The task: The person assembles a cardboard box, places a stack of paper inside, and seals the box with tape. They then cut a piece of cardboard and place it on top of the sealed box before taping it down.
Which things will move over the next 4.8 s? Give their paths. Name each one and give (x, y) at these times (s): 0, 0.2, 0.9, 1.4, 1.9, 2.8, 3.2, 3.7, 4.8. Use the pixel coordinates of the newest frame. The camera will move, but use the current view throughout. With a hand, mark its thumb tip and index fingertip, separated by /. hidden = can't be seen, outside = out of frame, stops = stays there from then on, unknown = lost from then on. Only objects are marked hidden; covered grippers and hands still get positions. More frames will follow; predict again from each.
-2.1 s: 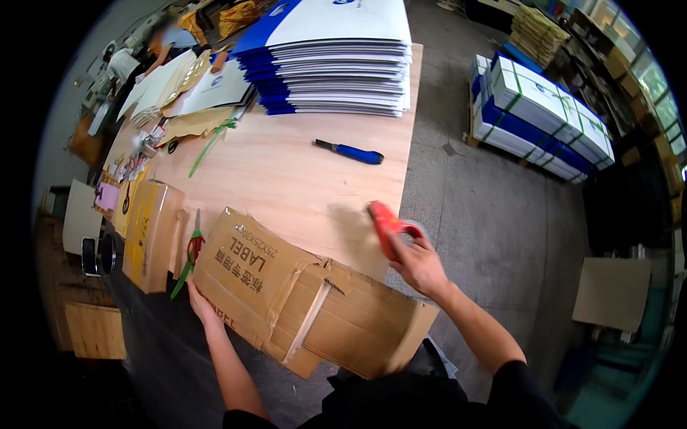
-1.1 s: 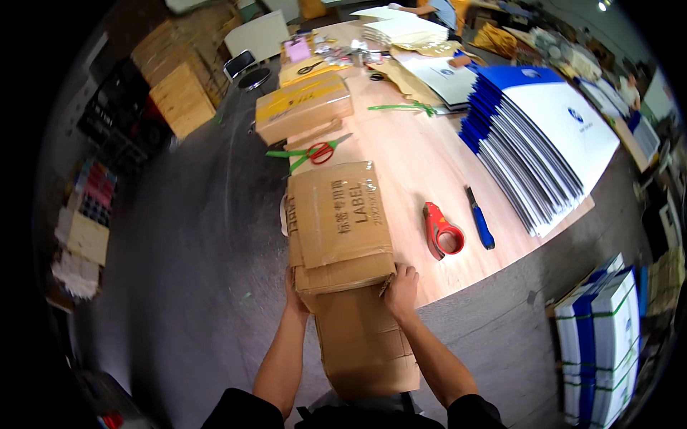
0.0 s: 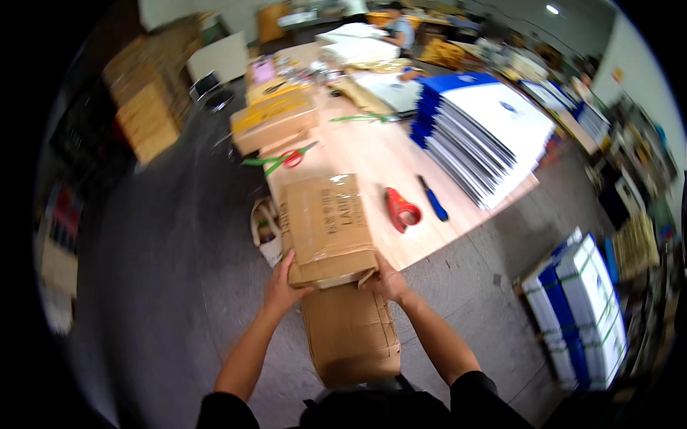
brown cardboard LABEL box: (331, 247) (326, 248) (307, 259) (313, 259) (319, 257) (326, 255) (319, 256) (326, 254) (316, 265)
blue utility knife: (433, 199) (433, 199) (433, 199) (433, 199) (438, 201) (377, 315) (369, 323) hidden hidden
left hand: (311, 290)/(292, 250) (303, 297)/(275, 262) (255, 345)/(247, 339) (373, 317)/(352, 306) (374, 315)/(362, 294) (359, 297)/(350, 299) (346, 306)/(339, 305) (313, 307)/(304, 294) (300, 317)/(297, 308)
right hand: (363, 284)/(372, 249) (368, 300)/(382, 282) (359, 335)/(364, 340) (387, 236)/(392, 219) (435, 216)/(434, 210) (375, 333)/(384, 309) (364, 332)/(369, 307) (370, 324)/(375, 316) (360, 324)/(371, 317)

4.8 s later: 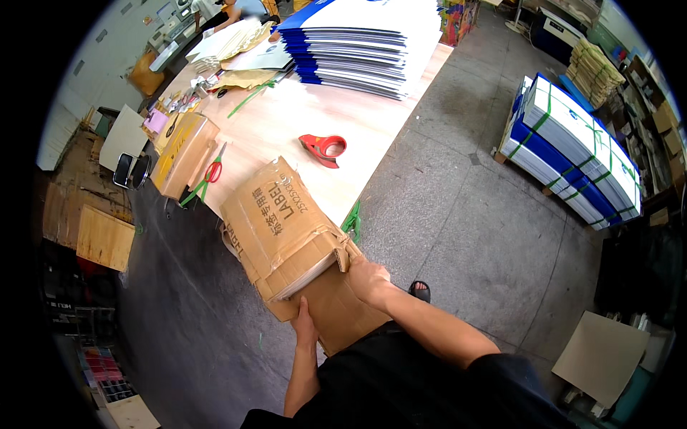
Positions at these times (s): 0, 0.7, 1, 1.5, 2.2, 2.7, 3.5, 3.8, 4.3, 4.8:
brown cardboard LABEL box: (290, 241) (296, 245) (302, 242) (304, 237) (304, 239) (303, 237) (296, 242) (301, 234) (300, 239) (294, 250)
blue utility knife: hidden hidden hidden hidden hidden (410, 318) (435, 308) (436, 323) (419, 290) (407, 287)
left hand: (303, 297)/(299, 290) (306, 298)/(297, 294) (308, 296)/(300, 292) (308, 294)/(302, 289) (310, 294)/(303, 290) (311, 298)/(311, 291) (341, 335)/(342, 332) (345, 331)/(346, 328) (342, 338)/(340, 334) (419, 304)/(382, 320)
right hand: (354, 272)/(363, 259) (377, 291)/(381, 277) (391, 299)/(392, 288) (397, 304)/(398, 293) (419, 324)/(420, 305) (414, 330)/(423, 322) (435, 315)/(435, 304) (440, 319)/(436, 306) (412, 292)/(412, 291) (408, 297)/(402, 298)

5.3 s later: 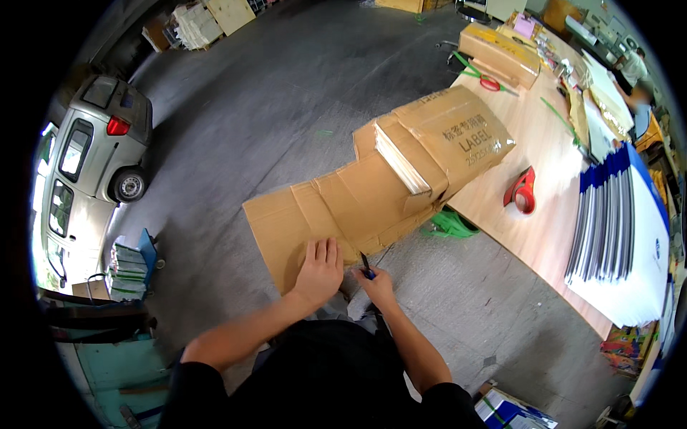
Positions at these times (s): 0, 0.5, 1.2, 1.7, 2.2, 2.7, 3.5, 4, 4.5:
brown cardboard LABEL box: (419, 159) (425, 155) (423, 156) (418, 151) (430, 157) stops
blue utility knife: (368, 272) (349, 261) (339, 260) (344, 261) (421, 313) (406, 264) (372, 223) (345, 195) (335, 194)
left hand: (334, 268)/(335, 246) (323, 265)/(330, 244) (319, 264)/(327, 251) (323, 267)/(333, 252) (323, 234)/(315, 215) (336, 175)/(333, 185) (321, 201)/(317, 205) (322, 205)/(316, 207) (318, 195)/(313, 207)
right hand: (356, 273)/(358, 275) (340, 257)/(343, 259) (332, 257)/(337, 257) (334, 258)/(338, 258) (407, 307)/(408, 309) (394, 253)/(392, 256) (368, 237)/(373, 227) (343, 199)/(350, 199) (334, 196)/(341, 200)

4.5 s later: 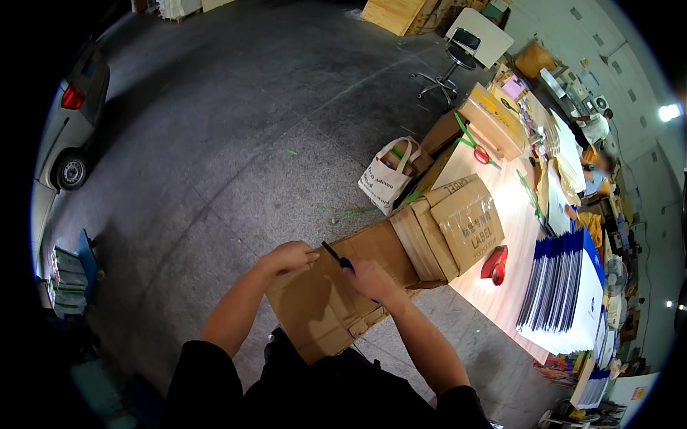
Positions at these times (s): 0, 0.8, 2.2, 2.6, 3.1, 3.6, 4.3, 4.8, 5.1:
blue utility knife: (345, 263) (361, 306) (401, 397) (475, 366) (503, 289) (451, 321) (431, 279) (425, 277) (424, 279)
rectangular cardboard piece: hidden (314, 304) (508, 305) (513, 291) stops
left hand: (318, 256)/(310, 265) (317, 257)/(307, 263) (476, 309)/(476, 304) (471, 322)/(464, 328) (380, 321)/(375, 324) (403, 298)/(386, 288) (391, 296)/(383, 293) (383, 294)/(377, 289) (385, 294)/(379, 289)
right hand: (345, 267)/(349, 268) (365, 314)/(368, 313) (399, 397)/(397, 397) (471, 364)/(473, 364) (495, 300)/(507, 291) (449, 325)/(451, 323) (438, 282)/(439, 279) (437, 276)/(437, 271) (438, 279)/(437, 274)

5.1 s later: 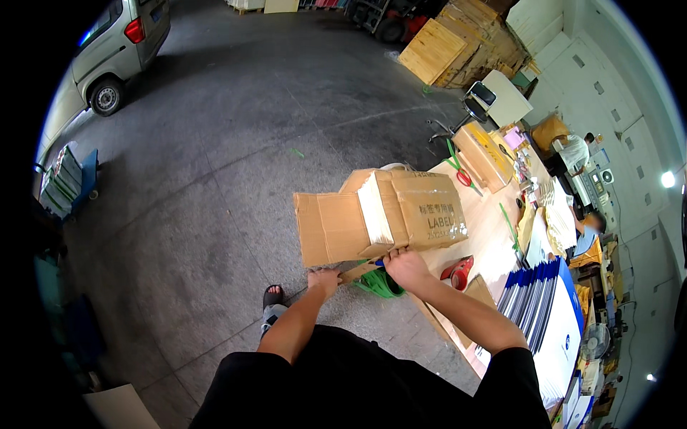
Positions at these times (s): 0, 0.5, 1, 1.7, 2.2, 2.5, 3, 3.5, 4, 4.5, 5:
blue utility knife: (380, 262) (375, 262) (405, 276) (390, 281) (390, 275) (391, 273) (391, 264) (389, 317) (401, 275) (379, 266) (403, 277)
narrow cardboard strip: (356, 271) (363, 276) (363, 292) (339, 271) (345, 271) (343, 272) (350, 273) (354, 281) (359, 279) (357, 280) (372, 277)
left hand: (341, 280)/(337, 276) (349, 289)/(347, 285) (354, 302)/(352, 299) (316, 282)/(312, 279) (320, 280)/(314, 277) (321, 279)/(315, 277) (326, 278)/(320, 274) (329, 304)/(322, 298) (341, 301)/(341, 295) (342, 293)/(343, 287) (351, 295)/(352, 290)
right hand: (394, 265)/(394, 260) (389, 265)/(390, 260) (413, 284)/(414, 276) (374, 285)/(380, 282) (372, 281)/(379, 283) (377, 282)/(381, 283) (383, 280)/(385, 281) (375, 325)/(378, 328) (397, 284)/(401, 280) (387, 271)/(389, 268) (420, 281)/(419, 277)

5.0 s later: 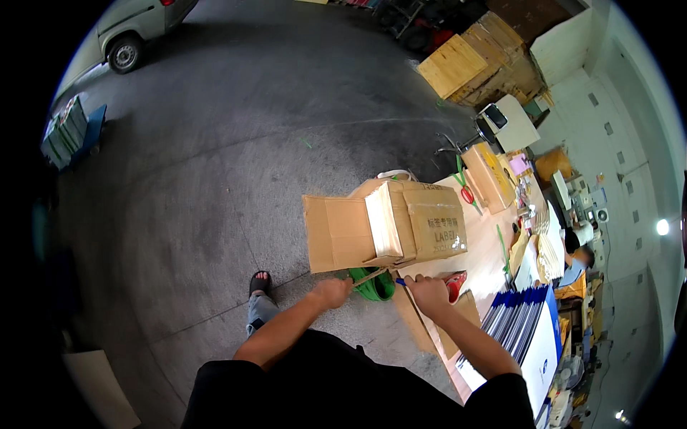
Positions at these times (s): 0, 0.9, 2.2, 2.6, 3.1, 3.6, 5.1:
brown cardboard LABEL box: (400, 225) (400, 225) (409, 229) (443, 239) (449, 214) (457, 206) (467, 209)
blue utility knife: (401, 281) (387, 389) (471, 311) stops
narrow cardboard strip: (367, 278) (450, 326) stops
left hand: (344, 292)/(345, 287) (421, 341)/(416, 332) (382, 186)/(381, 202) (431, 188)/(407, 195) (451, 195)/(454, 198) (451, 193)/(461, 199) (440, 169)/(448, 186)
right hand: (414, 288)/(414, 284) (375, 385)/(367, 384) (418, 280)/(402, 273) (444, 284)/(430, 288) (466, 252)/(471, 266) (452, 234)/(457, 260) (447, 224)/(461, 235)

